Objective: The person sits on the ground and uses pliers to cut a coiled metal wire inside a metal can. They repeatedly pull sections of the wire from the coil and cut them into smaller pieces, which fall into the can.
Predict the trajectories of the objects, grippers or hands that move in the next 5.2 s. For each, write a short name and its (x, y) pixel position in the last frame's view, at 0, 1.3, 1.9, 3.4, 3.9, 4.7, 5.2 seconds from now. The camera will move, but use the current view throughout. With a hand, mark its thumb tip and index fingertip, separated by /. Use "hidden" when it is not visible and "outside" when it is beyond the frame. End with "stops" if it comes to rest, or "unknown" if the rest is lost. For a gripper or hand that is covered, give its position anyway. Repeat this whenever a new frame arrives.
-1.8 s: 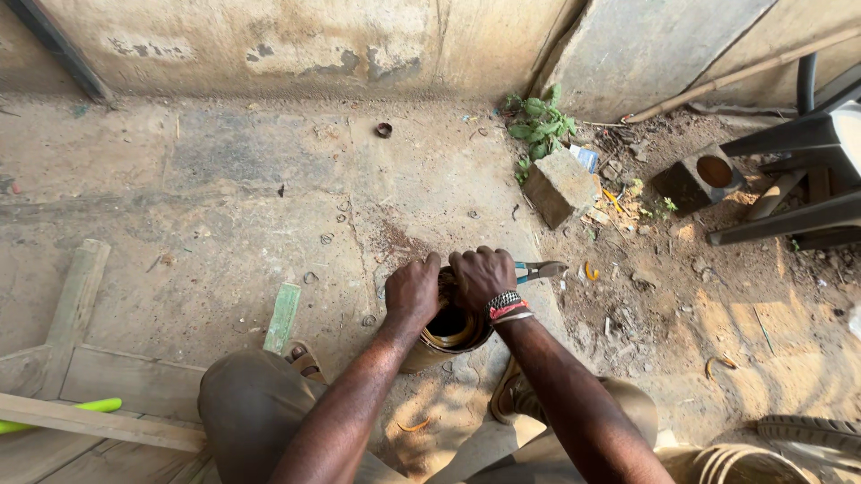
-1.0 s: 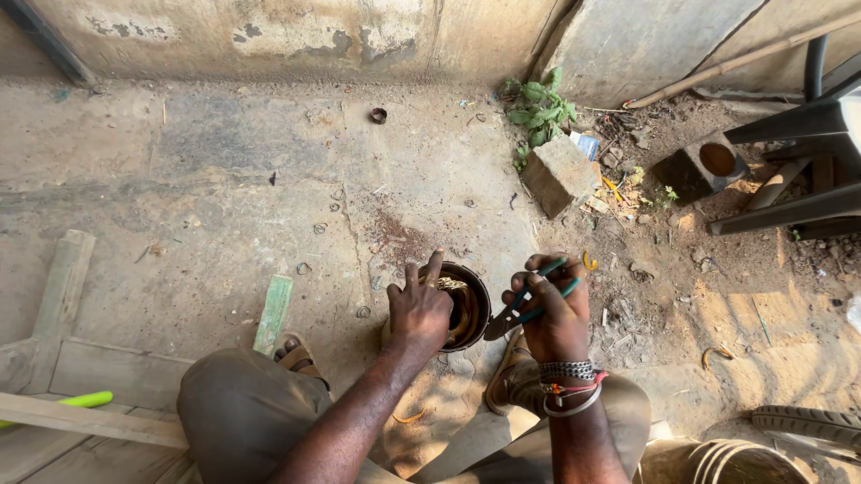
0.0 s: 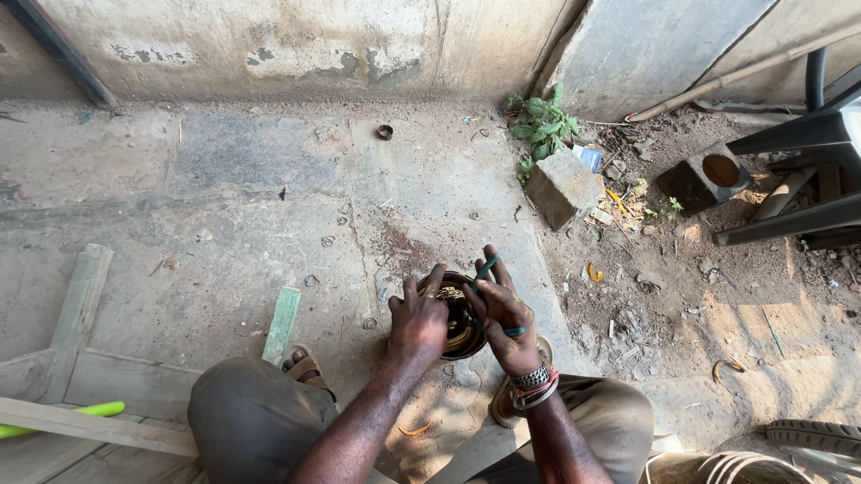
teal-handled cutting pliers: (487, 301) (483, 296) (548, 312) (537, 345) (553, 296) (481, 304) (482, 305)
left hand: (433, 325)/(432, 330) (422, 330)/(429, 328) (417, 286)/(423, 256) (460, 306)/(486, 271) (449, 331)/(457, 265) (432, 323)/(428, 318) (439, 326)/(440, 317)
right hand: (480, 322)/(478, 285) (525, 251)/(511, 272) (526, 284)/(552, 285) (566, 302)/(548, 315) (569, 309)/(589, 251) (482, 330)/(481, 292) (492, 342)/(484, 288)

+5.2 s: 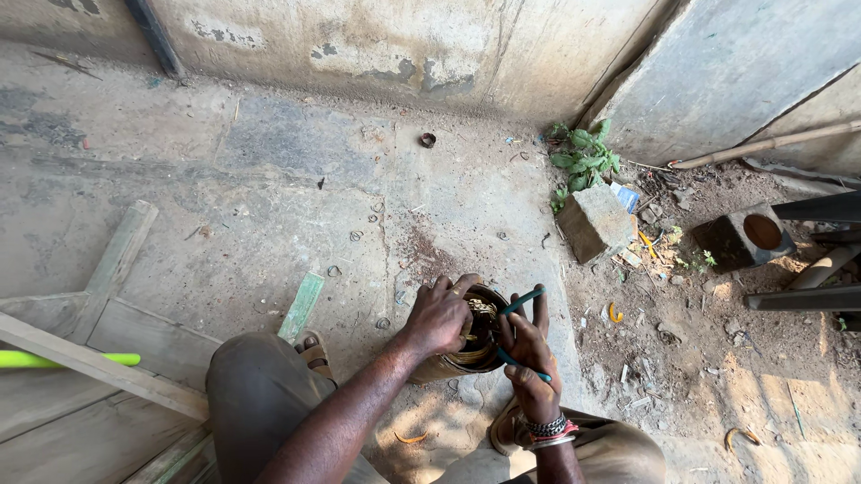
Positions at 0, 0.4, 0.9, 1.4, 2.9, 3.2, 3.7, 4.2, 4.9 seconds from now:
teal-handled cutting pliers: (507, 331) (492, 327) (491, 313) (491, 325) (518, 337) (566, 373) (571, 314) (581, 325) (561, 318)
left hand: (455, 342)/(458, 334) (456, 349)/(459, 334) (457, 349)/(462, 335) (494, 292)/(484, 247) (458, 324)/(477, 288) (450, 318)/(450, 279) stops
right hand: (512, 370)/(512, 314) (507, 370)/(509, 309) (509, 321)/(486, 286) (504, 355)/(504, 356) (508, 332)/(516, 281) (481, 357)/(517, 285) (495, 326)/(508, 291) (494, 348)/(504, 294) (474, 312)/(503, 302)

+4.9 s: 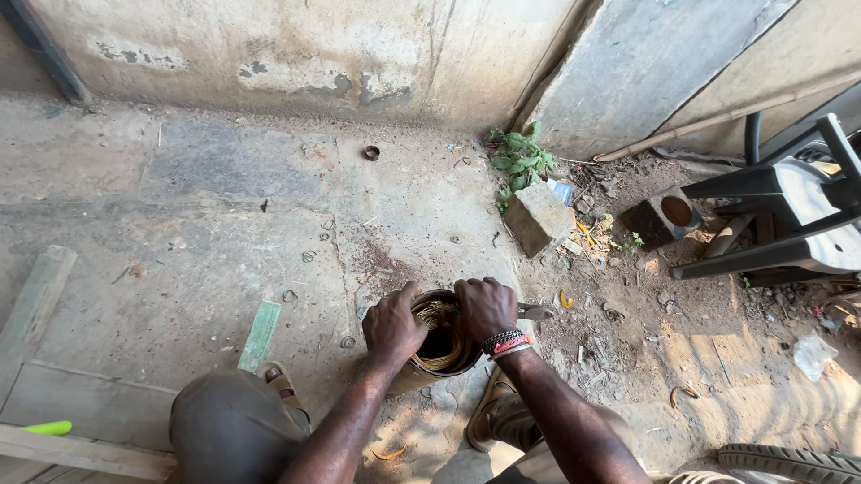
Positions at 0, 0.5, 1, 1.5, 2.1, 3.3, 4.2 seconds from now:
teal-handled cutting pliers: (522, 311) (543, 324) (526, 335) (488, 329) (497, 321) (468, 324) (526, 331)
left hand: (416, 322)/(414, 290) (434, 334)/(444, 311) (427, 342)/(430, 340) (438, 349)/(444, 340) (424, 334)/(425, 336) (429, 336)/(429, 336) (418, 318)/(414, 287)
right hand: (441, 317)/(467, 303) (535, 303)/(541, 297) (537, 315)/(562, 314) (486, 327)/(506, 324) (493, 332)/(499, 299) (479, 321)/(480, 278) (455, 343)/(461, 276)

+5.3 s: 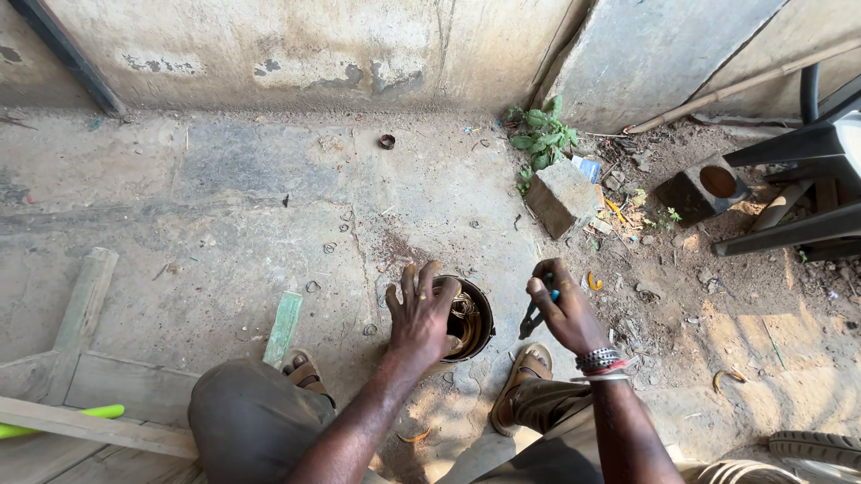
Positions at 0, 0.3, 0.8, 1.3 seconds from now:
teal-handled cutting pliers: (537, 311) (560, 306) (487, 313) (510, 327)
left hand: (450, 335)/(449, 283) (446, 339)/(459, 279) (449, 340)/(457, 282) (482, 330)/(491, 286)
right hand: (530, 278)/(537, 273) (589, 276)/(591, 262) (510, 286)/(524, 297) (533, 297)/(552, 297)

